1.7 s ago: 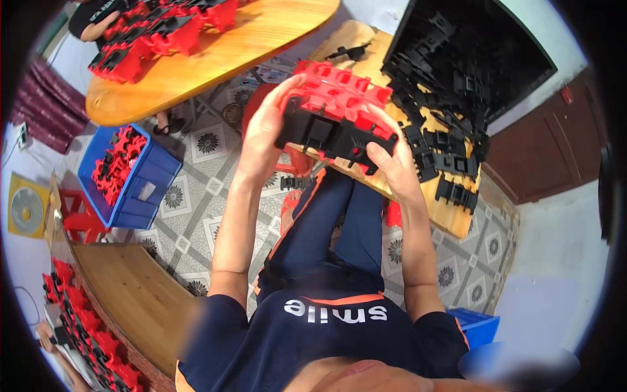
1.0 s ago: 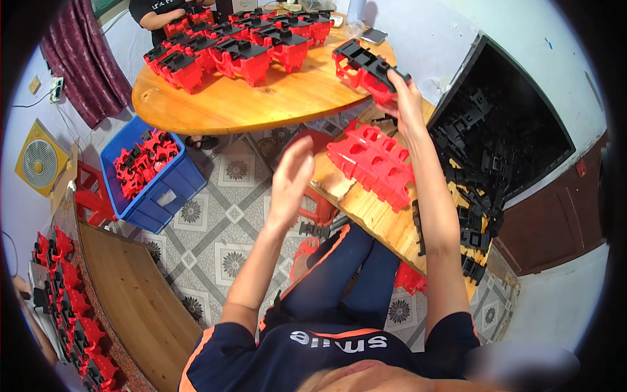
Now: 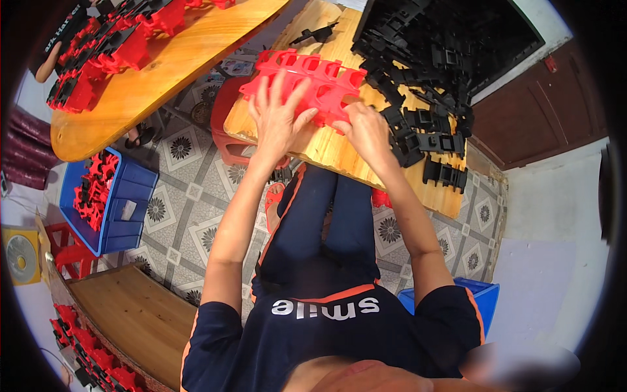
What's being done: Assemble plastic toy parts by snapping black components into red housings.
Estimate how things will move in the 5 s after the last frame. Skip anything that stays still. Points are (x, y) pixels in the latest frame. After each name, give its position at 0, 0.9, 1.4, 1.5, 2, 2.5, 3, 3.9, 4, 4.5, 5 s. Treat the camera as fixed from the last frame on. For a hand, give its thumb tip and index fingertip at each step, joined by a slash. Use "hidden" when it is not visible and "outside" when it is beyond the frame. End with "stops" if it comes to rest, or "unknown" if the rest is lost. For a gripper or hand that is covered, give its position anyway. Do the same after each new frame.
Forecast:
red plastic housing: (343, 96) (327, 140) (319, 148) (316, 154) (325, 155) (286, 119) (221, 11) (225, 6) stops
black plastic chassis plate: (384, 86) (381, 86) (355, 130) (341, 141) (329, 155) (285, 117) outside hidden hidden hidden hidden
red plastic housing: (320, 90) (320, 90) (320, 90) (320, 90) (320, 90) (320, 90) (320, 90) (320, 90) (325, 85) (348, 129) (313, 149)
left hand: (310, 106)/(296, 77) (302, 155)/(292, 118) (304, 143)/(286, 113) (308, 146)/(286, 116) (318, 152)/(284, 114) (245, 100)/(246, 85) (214, 129)/(200, 116) (280, 99)/(266, 78) (303, 101)/(296, 82) (340, 140)/(296, 101) (266, 157)/(289, 134)
right hand: (332, 123)/(349, 114) (393, 87)/(391, 76) (367, 158)/(380, 141) (352, 166)/(363, 153) (337, 166)/(352, 142) (323, 155)/(326, 109) outside (313, 91)/(334, 91) (314, 109)/(325, 106) (339, 189)/(341, 174) (395, 159)/(397, 148)

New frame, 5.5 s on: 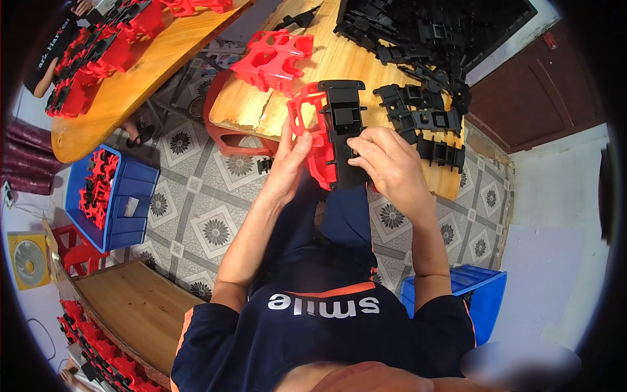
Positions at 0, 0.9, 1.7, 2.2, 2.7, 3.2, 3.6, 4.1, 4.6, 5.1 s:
red plastic housing: (313, 137) (320, 160) (172, 144) (117, 84) (98, 80) (105, 78) stops
black plastic chassis plate: (346, 132) (324, 159) (178, 141) (99, 77) (80, 73) (90, 72) stops
red plastic housing: (286, 64) (286, 64) (286, 64) (286, 64) (286, 64) (317, 68) (331, 113) (298, 128) (275, 139) (266, 135)
black plastic chassis plate: (395, 108) (395, 108) (395, 108) (395, 108) (395, 108) (395, 108) (395, 108) (365, 97) (320, 89) (328, 97)
red plastic housing: (257, 59) (257, 59) (257, 59) (257, 59) (257, 59) (268, 46) stops
left hand: (306, 131)/(298, 107) (319, 130)/(304, 103) (179, 184)/(127, 135) (85, 80)/(91, 95) (67, 83)/(75, 94) (271, 70)/(270, 58) (328, 113)/(301, 86) (281, 130)/(275, 108) (262, 145)/(250, 117) (255, 144)/(240, 117)
right hand: (357, 162)/(355, 143) (325, 111)/(320, 106) (207, 182)/(218, 105) (275, 145)/(271, 125) (343, 146)/(341, 136) (312, 92)/(316, 85) (368, 137)/(373, 129) (365, 105)/(369, 105) (357, 107)/(362, 96) (341, 110)/(336, 97)

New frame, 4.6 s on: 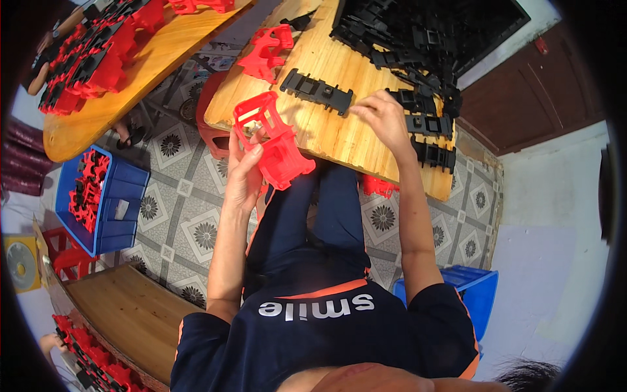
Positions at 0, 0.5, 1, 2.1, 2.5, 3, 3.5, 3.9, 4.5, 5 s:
red plastic housing: (201, 5) (201, 5) (201, 5) (201, 5) outside outside outside outside outside outside
red plastic housing: (272, 140) (264, 136) (277, 146) (192, 57) (164, 27) (162, 27) (160, 26) (162, 27) (166, 23) (166, 23)
black plastic chassis plate: (316, 91) (323, 99) (295, 132) (188, 41) (156, 11) (154, 12) (152, 12) (155, 12) (165, 2) (165, 2)
red plastic housing: (265, 53) (265, 53) (265, 53) (265, 53) (265, 53) (265, 53) (265, 53) (265, 53) (274, 51) (293, 116)
left hand: (259, 146)/(246, 118) (253, 145)/(235, 118) (281, 149)/(253, 117) (141, 77)/(156, 66) (195, 28)/(169, 10) unknown
right hand: (353, 110)/(358, 99) (337, 112)/(332, 100) (305, 166)/(308, 141) (225, 50)/(232, 32) outside outside outside (207, 2)/outside (271, 82)/(268, 79) (396, 96)/(412, 88)

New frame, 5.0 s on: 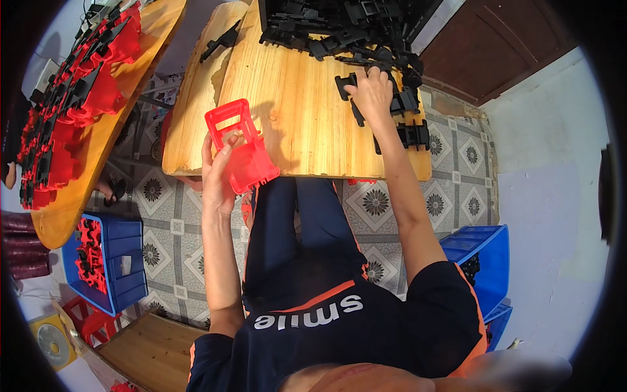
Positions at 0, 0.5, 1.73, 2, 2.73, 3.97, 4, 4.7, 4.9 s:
red plastic housing: (241, 146) (223, 169) (204, 194) (201, 204) (213, 201) (43, 200) (40, 209) hidden hidden
black plastic chassis plate: (357, 86) (302, 97) (228, 171) (223, 174) (226, 188) (31, 201) (28, 213) hidden hidden
black plastic chassis plate: (400, 102) (400, 102) (400, 102) (400, 102) (400, 102) (400, 102) (400, 102) (350, 105) (351, 100)
black plastic chassis plate: (407, 137) (407, 137) (407, 137) (407, 137) (407, 137) (407, 137) (407, 137) (375, 126) (377, 114)
left hand: (226, 145)/(217, 131) (213, 168)/(201, 156) (233, 184)/(191, 160) (235, 189)/(192, 158) (227, 169)/(196, 150) (26, 213)/(29, 206) (26, 210)/(30, 200) (351, 155)/(329, 112) (340, 141)/(316, 103)
right hand: (346, 85)/(361, 70) (322, 98)/(318, 92) (251, 176)/(267, 167) (245, 180)/(264, 171) (219, 156)/(216, 128) (295, 226)/(291, 213) (297, 228)/(293, 214) (419, 139)/(439, 133) (445, 189)/(452, 191)

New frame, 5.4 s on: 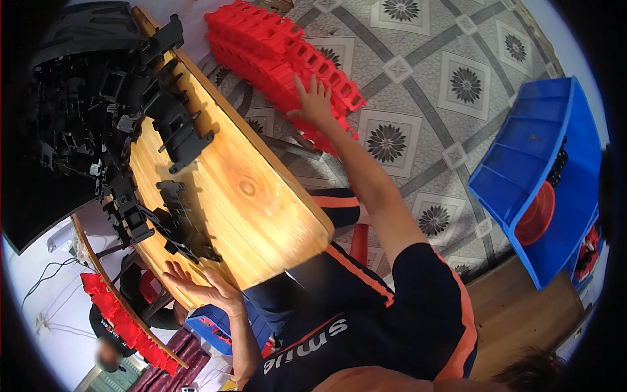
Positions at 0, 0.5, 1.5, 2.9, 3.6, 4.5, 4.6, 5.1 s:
stack of red plastic housings: (318, 96) (311, 98) (182, 364) (156, 294) (161, 280) stops
red plastic housing: hidden hidden (83, 354) (136, 286) (200, 331) (209, 336) stops
black plastic chassis plate: (117, 230) (117, 230) (117, 230) (117, 230) (128, 204) (200, 337) (202, 337) (212, 331)
red plastic housing: hidden hidden (156, 285) (159, 272) stops
left hand: (205, 268)/(162, 275) (210, 268)/(168, 273) (223, 354)/(225, 300) (184, 316)/(148, 311) (199, 347)/(189, 313) (199, 346)/(187, 317) (200, 349)/(188, 318) (200, 343)/(186, 326)
right hand: (289, 114)/(297, 75) (304, 114)/(296, 84) outside/(120, 390) (178, 308)/(166, 300) (124, 215)/(120, 202) (218, 351)/(200, 357) (220, 351)/(203, 356) (187, 336)/(177, 322)

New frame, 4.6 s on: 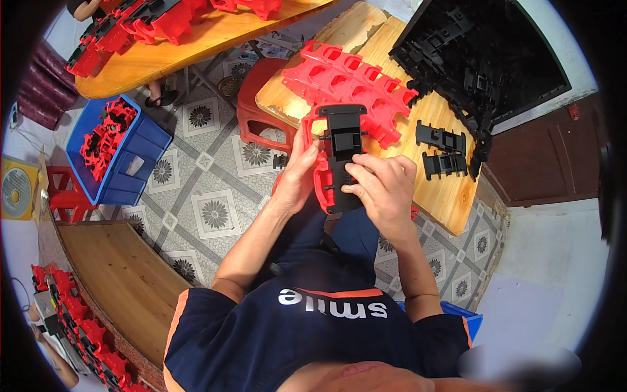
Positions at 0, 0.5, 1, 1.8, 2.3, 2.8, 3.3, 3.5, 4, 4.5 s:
black plastic chassis plate: (441, 138) (441, 138) (441, 138) (441, 138) (441, 138) (441, 138) (441, 138) (441, 138) (427, 142) (415, 145)
stack of red plastic housings: (350, 88) (350, 88) (350, 88) (350, 88) (350, 88) (350, 88) (358, 84) (350, 77) stops
red plastic housing: (322, 162) (338, 166) (220, 122) (115, 63) (136, 44) hidden hidden hidden hidden hidden
black plastic chassis plate: (344, 155) (341, 165) (231, 116) (105, 55) (126, 33) hidden hidden hidden hidden hidden
red plastic housing: (393, 114) (393, 114) (393, 114) (393, 114) (393, 114) (393, 114) (402, 113) (414, 124) (381, 143) (376, 146)
left hand: (314, 148)/(312, 118) (332, 151)/(305, 114) (202, 118)/(156, 109) (95, 51)/(95, 52) (117, 25)/(114, 29) (131, 34)/(106, 44) (366, 124)/(379, 107) (365, 122)/(375, 103) (380, 152)/(366, 119) (365, 154)/(355, 118)
right hand: (349, 189)/(351, 167) (343, 131)/(345, 113) (294, 170)/(304, 109) (342, 174)/(343, 155) (346, 181)/(347, 165) (393, 143)/(413, 138) (386, 133)/(395, 125) (402, 149)/(410, 141) (431, 130)/(437, 126) (425, 171)/(430, 158)

